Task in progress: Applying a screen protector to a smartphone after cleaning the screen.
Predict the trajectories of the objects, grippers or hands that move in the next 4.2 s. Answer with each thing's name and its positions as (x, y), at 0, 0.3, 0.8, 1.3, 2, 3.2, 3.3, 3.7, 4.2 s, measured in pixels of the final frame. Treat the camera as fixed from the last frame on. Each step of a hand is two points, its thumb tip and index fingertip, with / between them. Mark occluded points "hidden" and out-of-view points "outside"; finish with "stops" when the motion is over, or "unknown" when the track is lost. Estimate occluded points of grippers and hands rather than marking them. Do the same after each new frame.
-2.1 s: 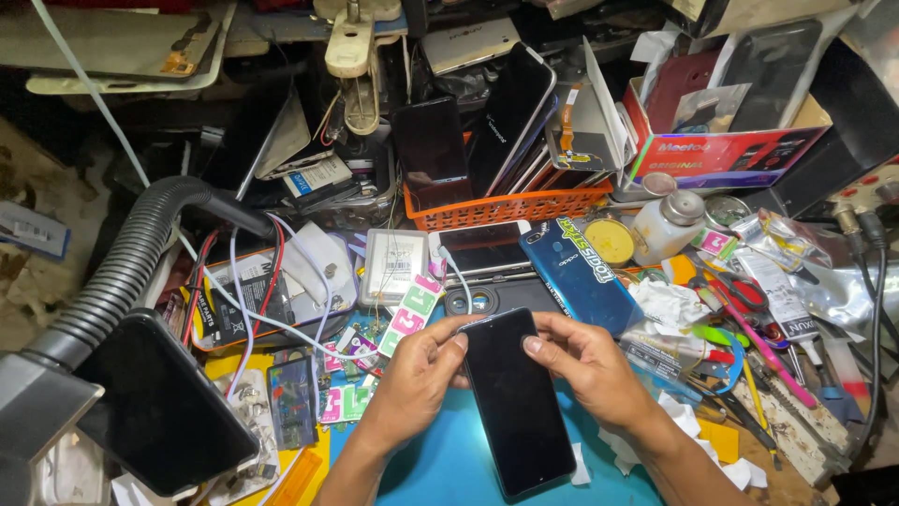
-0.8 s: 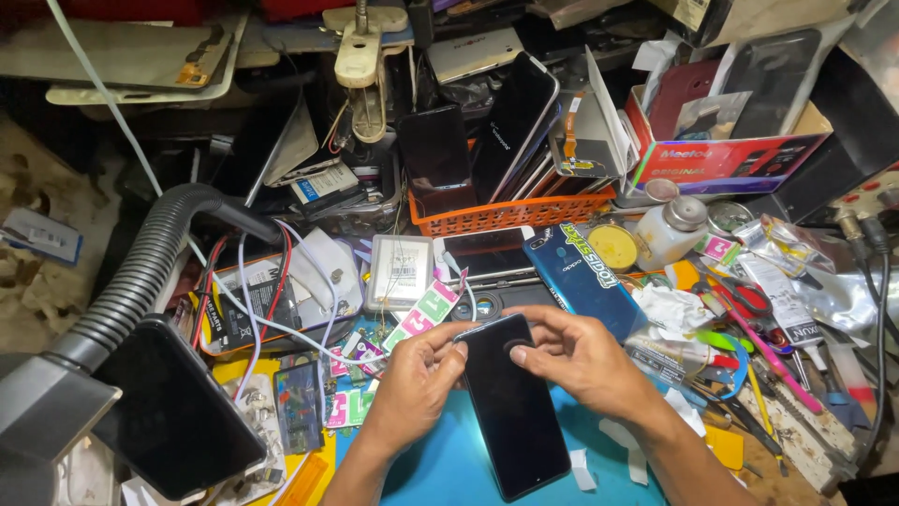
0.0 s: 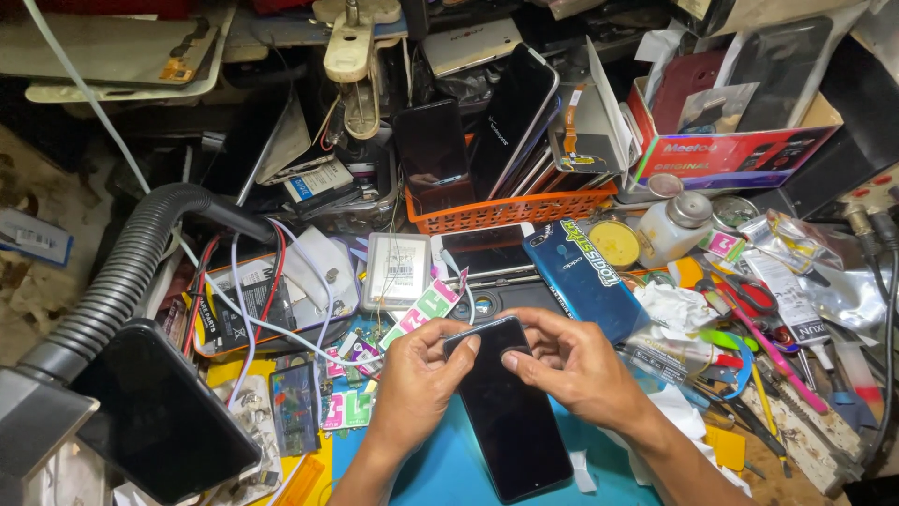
black smartphone: (508, 409) (508, 409) (503, 396) (495, 410) (471, 443) (470, 431) stops
small white sticker tab: (582, 472) (582, 472) (582, 472) (582, 472) (583, 472) (515, 397) (522, 385) (538, 381) (543, 386)
left hand: (476, 340)/(480, 344) (482, 337)/(476, 345) (495, 350)/(501, 331) (500, 360)/(503, 363) (496, 402)/(483, 370) (512, 476)/(467, 381) (510, 473)/(467, 384) (506, 476)/(477, 390) (506, 478)/(479, 393)
right hand: (505, 362)/(498, 320) (502, 361)/(498, 317) (519, 341)/(517, 310) (538, 333)/(525, 339) (585, 466)/(561, 454) (525, 395)/(532, 398) (536, 384)/(545, 388) (542, 401)/(519, 366) (527, 406)/(522, 383)

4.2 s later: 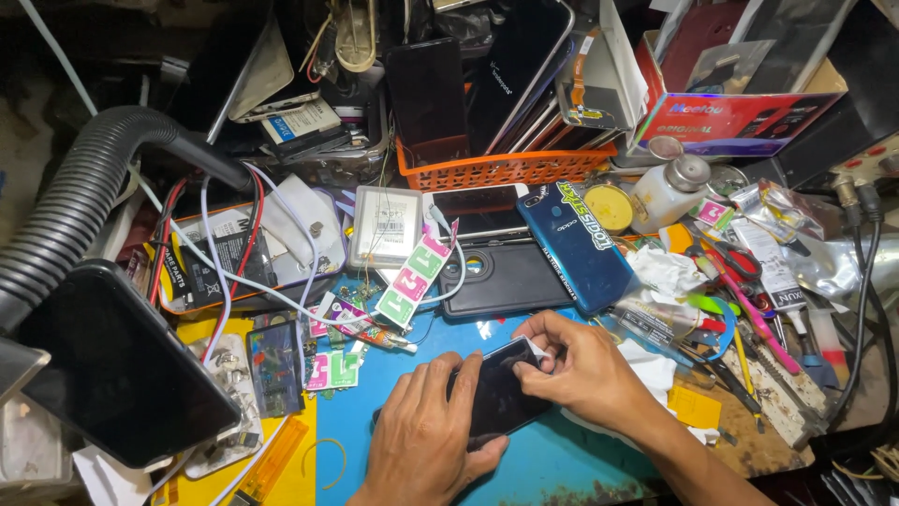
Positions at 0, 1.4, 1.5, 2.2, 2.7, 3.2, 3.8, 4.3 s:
black smartphone: (468, 399) (447, 416) stops
small white sticker tab: (538, 350) (520, 365) hidden hidden hidden hidden hidden hidden
left hand: (499, 440)/(476, 357) (498, 453)/(504, 409) (498, 454)/(504, 410) (498, 454)/(501, 407) (497, 454)/(503, 408) (497, 454)/(499, 407) (499, 455)/(497, 393) (496, 461)/(499, 393)
right hand: (522, 370)/(517, 347) (527, 360)/(520, 368) stops

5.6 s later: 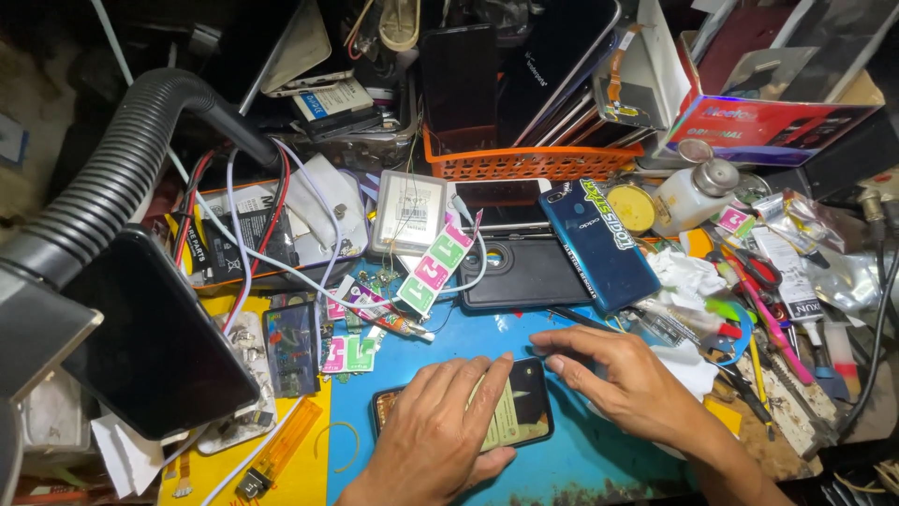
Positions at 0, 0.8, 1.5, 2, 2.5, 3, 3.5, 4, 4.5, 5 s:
black smartphone: (461, 410) (467, 421) (449, 409) (475, 366) (501, 356) (486, 352) (483, 351) (489, 368) stops
small white square wipe: hidden hidden hidden hidden hidden hidden hidden (581, 364) (543, 355) (469, 419)
white cleaning cloth: (684, 377) (684, 377) (684, 377) (684, 377) (647, 385) (641, 388) (633, 392) (697, 395) stops
left hand: (510, 456)/(507, 358) (450, 476)/(425, 358) (438, 457)/(433, 356) (428, 341)/(443, 313) (458, 289)/(524, 292) (448, 283)/(522, 304) (446, 278)/(523, 305) (453, 288)/(535, 323) (456, 287)/(533, 319) (443, 282)/(531, 301)
right hand: (552, 360)/(531, 343) (523, 465)/(489, 370) (483, 459)/(480, 363) (496, 440)/(519, 331) (648, 373)/(648, 360) (620, 355)/(614, 331) (607, 366)/(611, 357) (588, 369)/(587, 373) (553, 358)/(541, 358) (463, 419)/(506, 296)

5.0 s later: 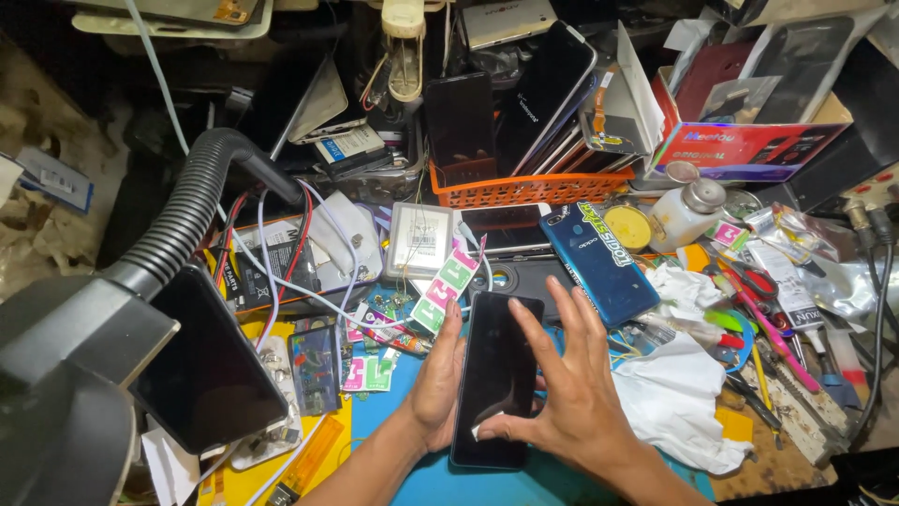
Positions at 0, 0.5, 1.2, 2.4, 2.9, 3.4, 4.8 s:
small white square wipe: (482, 429) (475, 383) (568, 280) (567, 334) (557, 356) (554, 345) (535, 334)
left hand: (453, 301)/(536, 317) (453, 302)/(522, 313) (490, 323)/(540, 346) (481, 315)/(536, 338) (481, 314)/(535, 335) (509, 334)/(535, 340) (522, 349)/(543, 341)
right hand: (477, 431)/(512, 312) (480, 376)/(500, 282) (576, 285)/(565, 276) (569, 341)/(567, 331) (560, 362)/(560, 358) (557, 362)/(554, 354) (528, 329)/(528, 298)

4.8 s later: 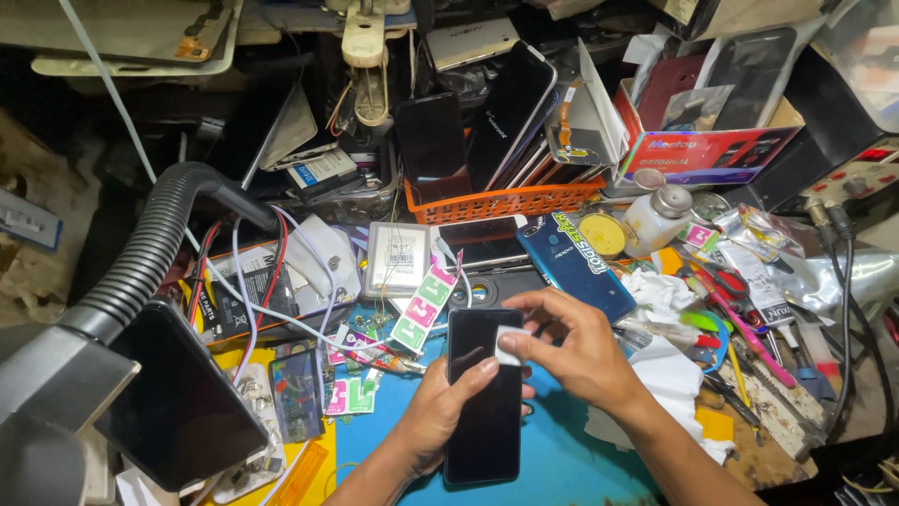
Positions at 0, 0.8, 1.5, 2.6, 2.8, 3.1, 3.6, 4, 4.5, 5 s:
small white square wipe: (511, 344) (532, 307) (544, 319) (527, 387) (524, 401) (531, 381) (469, 367) (454, 361) (451, 435) (457, 394)
left hand: (497, 360)/(520, 351) (439, 325)/(524, 362) (441, 327)/(524, 357) (437, 323)/(525, 378) (438, 327)/(515, 353) (438, 326)/(521, 354) (444, 326)/(519, 354) (426, 327)/(486, 331) (438, 332)/(454, 316) (432, 328)/(482, 311)
right hand: (503, 340)/(504, 308) (539, 296)/(526, 295) (551, 308)/(546, 304) (524, 443)/(489, 425) (528, 421)/(515, 379) (540, 383)/(536, 364) (462, 362)/(476, 311) (450, 358)/(462, 300) (441, 444)/(467, 328) (451, 392)/(480, 289)

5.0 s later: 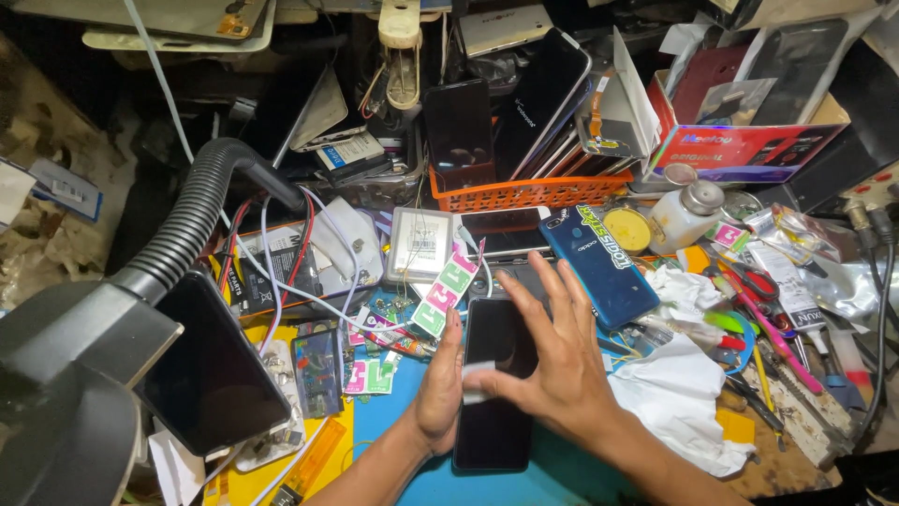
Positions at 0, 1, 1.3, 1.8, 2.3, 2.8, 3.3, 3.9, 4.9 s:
black smartphone: (496, 384) (499, 387) (499, 389) (501, 391) (499, 389) (516, 387) (503, 375) (498, 372) (472, 343)
small white square wipe: (476, 381) (519, 373) (523, 377) (497, 334) (580, 308) (517, 309) (482, 409) (488, 432) (509, 388)
left hand: (454, 315)/(503, 301) (467, 320)/(533, 336) (459, 317)/(510, 319) (484, 336)/(528, 337) (480, 326)/(541, 344) (468, 303)/(561, 360) (457, 299)/(535, 294) (486, 315)/(529, 322) (390, 302)/(504, 301)
right hand: (470, 379)/(503, 277) (513, 367)/(535, 292) (515, 374)/(536, 299) (496, 324)/(515, 309) (573, 300)/(570, 293) (509, 307)/(515, 276) (469, 420)/(482, 314) (475, 440)/(507, 322) (502, 384)/(518, 366)

